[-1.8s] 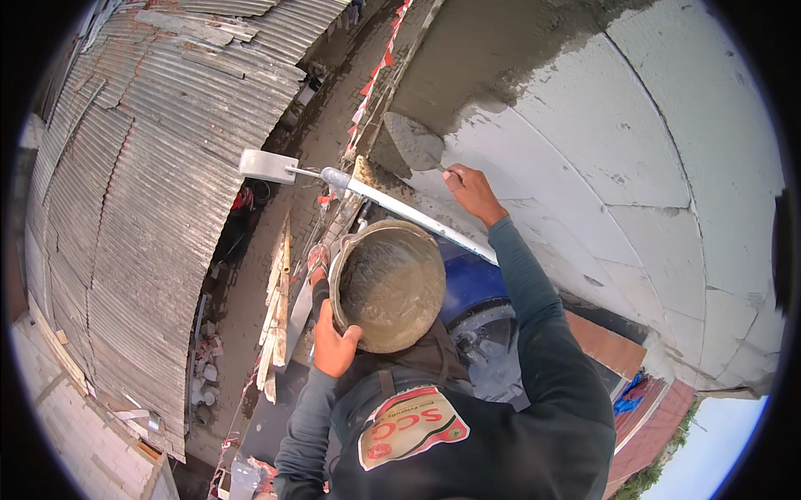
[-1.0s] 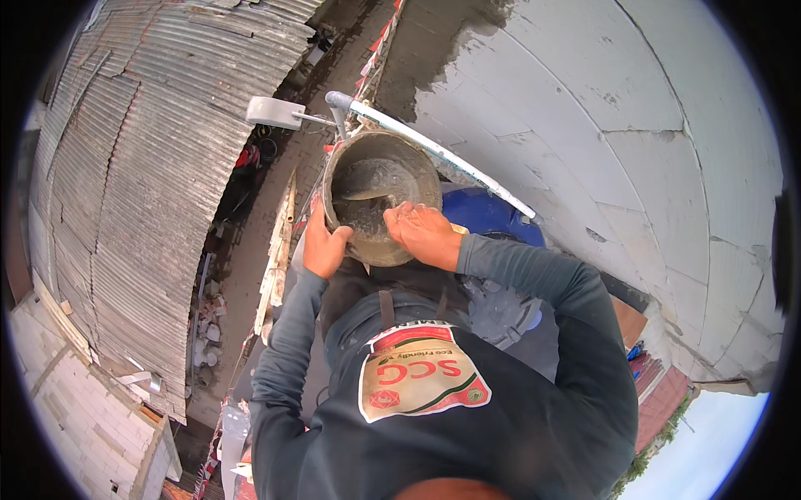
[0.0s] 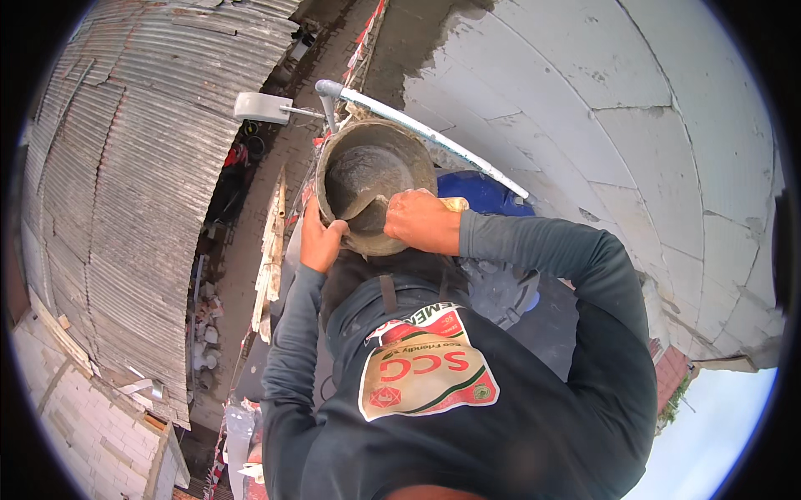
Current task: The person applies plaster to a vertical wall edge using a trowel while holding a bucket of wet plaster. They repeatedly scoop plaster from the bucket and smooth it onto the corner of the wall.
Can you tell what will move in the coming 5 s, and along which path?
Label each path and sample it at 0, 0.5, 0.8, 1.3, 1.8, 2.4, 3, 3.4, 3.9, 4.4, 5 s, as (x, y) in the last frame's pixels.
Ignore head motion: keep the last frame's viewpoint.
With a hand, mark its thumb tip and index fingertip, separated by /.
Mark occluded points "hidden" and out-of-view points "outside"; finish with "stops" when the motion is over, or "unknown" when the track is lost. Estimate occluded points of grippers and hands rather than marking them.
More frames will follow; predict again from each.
wooden-handled metal trowel: (376, 201) (404, 175) (424, 187) (407, 194) (395, 200) (411, 164) (412, 207) (401, 168) (408, 210) (392, 208) (398, 188)
left hand: (340, 225)/(332, 194) (359, 235)/(342, 210) (354, 239)/(336, 207) (350, 232)/(338, 207) (350, 233)/(337, 208) (363, 236)/(347, 207) (357, 240)/(341, 209) (354, 232)/(340, 209) (352, 239)/(340, 215) (349, 237)/(334, 205) (355, 232)/(331, 200)
right hand: (405, 224)/(407, 220) (431, 206)/(428, 199) (429, 198)/(449, 205) (430, 220)/(441, 211) (420, 221)/(412, 209) (428, 187)/(430, 183) (430, 222)/(449, 227) (423, 189)/(424, 177) (445, 227)/(446, 219) (413, 234)/(420, 231) (419, 214)/(425, 215)

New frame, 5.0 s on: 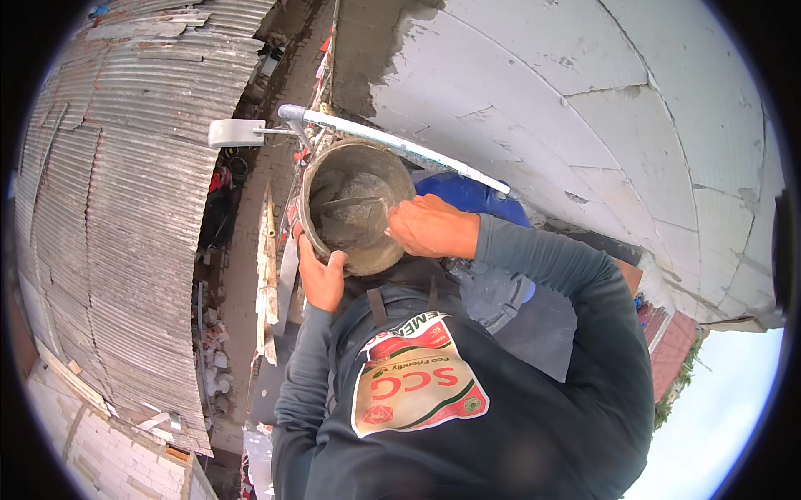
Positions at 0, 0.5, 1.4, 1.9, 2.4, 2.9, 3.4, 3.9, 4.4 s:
round plaster-coated bucket: (358, 207) (352, 210) (360, 206) (357, 201) (352, 202) (350, 200) (354, 190) (364, 194) (353, 214)
wooden-handled metal trowel: (373, 205) (383, 216) (377, 185) (389, 211) (386, 215) (429, 113) hidden (405, 158) (389, 185)
left hand: (337, 255)/(310, 225) (333, 256)/(311, 230) (339, 248)/(313, 227) (335, 244)/(316, 226) (322, 247)/(308, 225) (321, 241)/(306, 218) (328, 224)/(314, 206) (334, 232)/(313, 210) (328, 263)/(314, 234)
right hand: (398, 229)/(404, 229) (400, 238)/(417, 234) (396, 205)/(408, 201) (411, 216)/(428, 232) (416, 219)/(432, 237) (545, 60)/(538, 138) unknown

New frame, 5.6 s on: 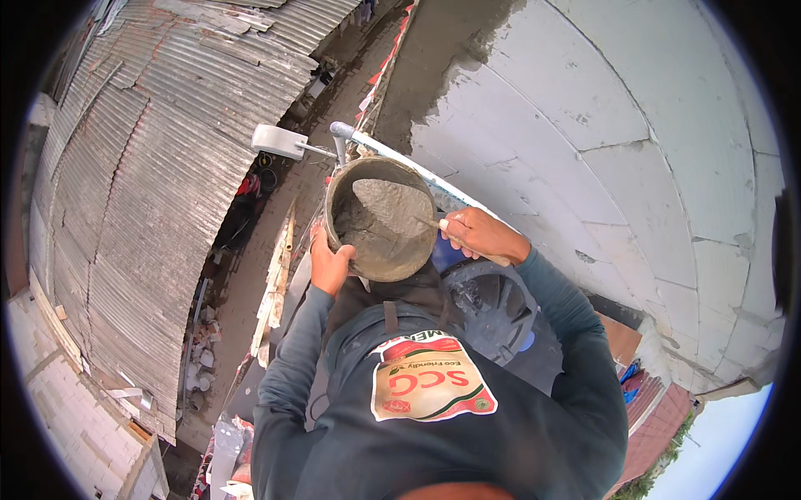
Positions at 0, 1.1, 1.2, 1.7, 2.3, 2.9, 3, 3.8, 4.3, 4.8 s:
round plaster-coated bucket: (382, 219) (385, 209) (394, 207) (395, 213) (387, 213) (392, 207) (395, 204) (396, 211) (392, 211) (395, 205)
wooden-handled metal trowel: (414, 216) (648, 12) (505, 107) (405, 219) (425, 215) hidden hidden (410, 210) (423, 220) (551, 29)
left hand: (350, 252)/(340, 227) (352, 232)/(345, 214) (355, 229)/(346, 213) (364, 233)/(352, 214) (352, 239)/(344, 223) (363, 228)/(351, 212) (362, 225)/(351, 210) (370, 232)/(357, 212) (359, 233)/(349, 216) (365, 227)/(353, 211)
right hand: (444, 224)/(454, 244) (726, 75)/(691, 84) (537, 186)/(544, 172) (420, 240)/(428, 236) (460, 223)/(470, 243) unknown

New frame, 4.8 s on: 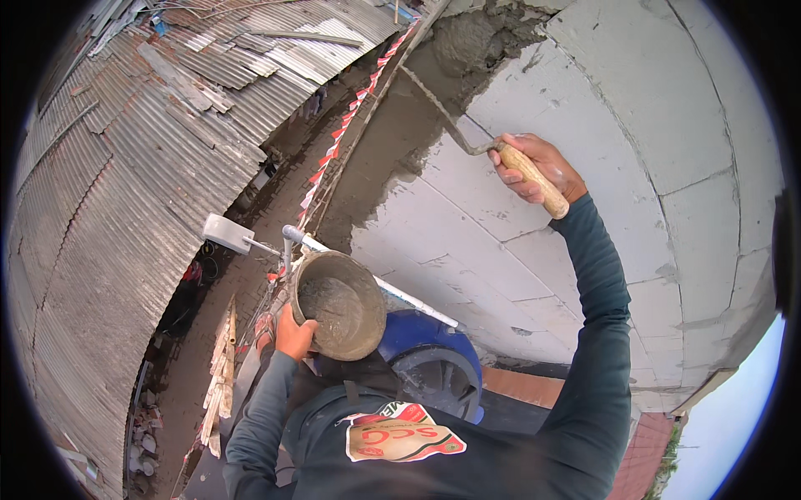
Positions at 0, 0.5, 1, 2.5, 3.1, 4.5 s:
wooden-handled metal trowel: (469, 146) (464, 207) (424, 175) (392, 291) (353, 307) (448, 156)
right hand: (514, 135)/(505, 165) (469, 283)/(468, 273) (436, 228)/(442, 216) (407, 317)/(409, 306) (376, 321)/(386, 320) (485, 152)/(476, 175)

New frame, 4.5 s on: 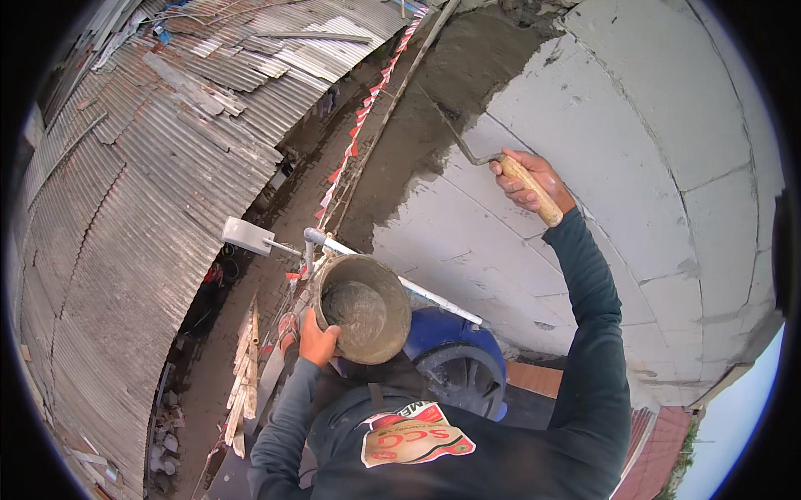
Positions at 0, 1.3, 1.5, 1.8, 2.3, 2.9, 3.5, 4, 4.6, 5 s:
wooden-handled metal trowel: (471, 155) (406, 176) (450, 133) (517, 86) (442, 166) (466, 123) (566, 58) (439, 289) (390, 279) (398, 283)
right hand: (508, 151)/(500, 174) (425, 206)/(431, 204) (466, 179)/(471, 180) (537, 132)/(531, 137) (454, 216)/(461, 211) (478, 171)/(484, 177) (583, 96)/(574, 107) (450, 314)/(452, 299) (406, 307)/(409, 303) (412, 314)/(414, 310)

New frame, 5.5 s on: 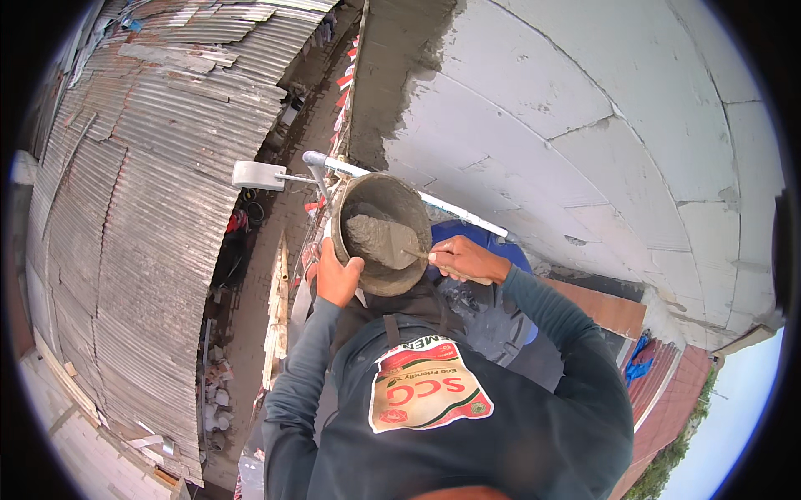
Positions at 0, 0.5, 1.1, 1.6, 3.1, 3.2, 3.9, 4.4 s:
round plaster-coated bucket: (382, 234) (373, 233) (377, 227) (376, 217) (283, 194) (285, 192) (318, 217) (350, 225)
wooden-handled metal trowel: (405, 249) (402, 236) (471, 60) outside (316, 205) (318, 204) (349, 228) (377, 241)
left hand: (356, 259)/(340, 244) (344, 257)/(331, 244) (345, 253)/(333, 240) (345, 238)/(335, 227) (228, 220)/(233, 194) (227, 219)/(232, 192) (266, 239)/(269, 217) (298, 240)/(305, 218)
right hand: (431, 255)/(437, 267) (431, 242)/(436, 254) (541, 30)/(531, 75) (630, 73)/(610, 78) (470, 310)/(494, 309) (473, 293)/(488, 289) (442, 253)/(441, 253) (497, 283)/(498, 274)

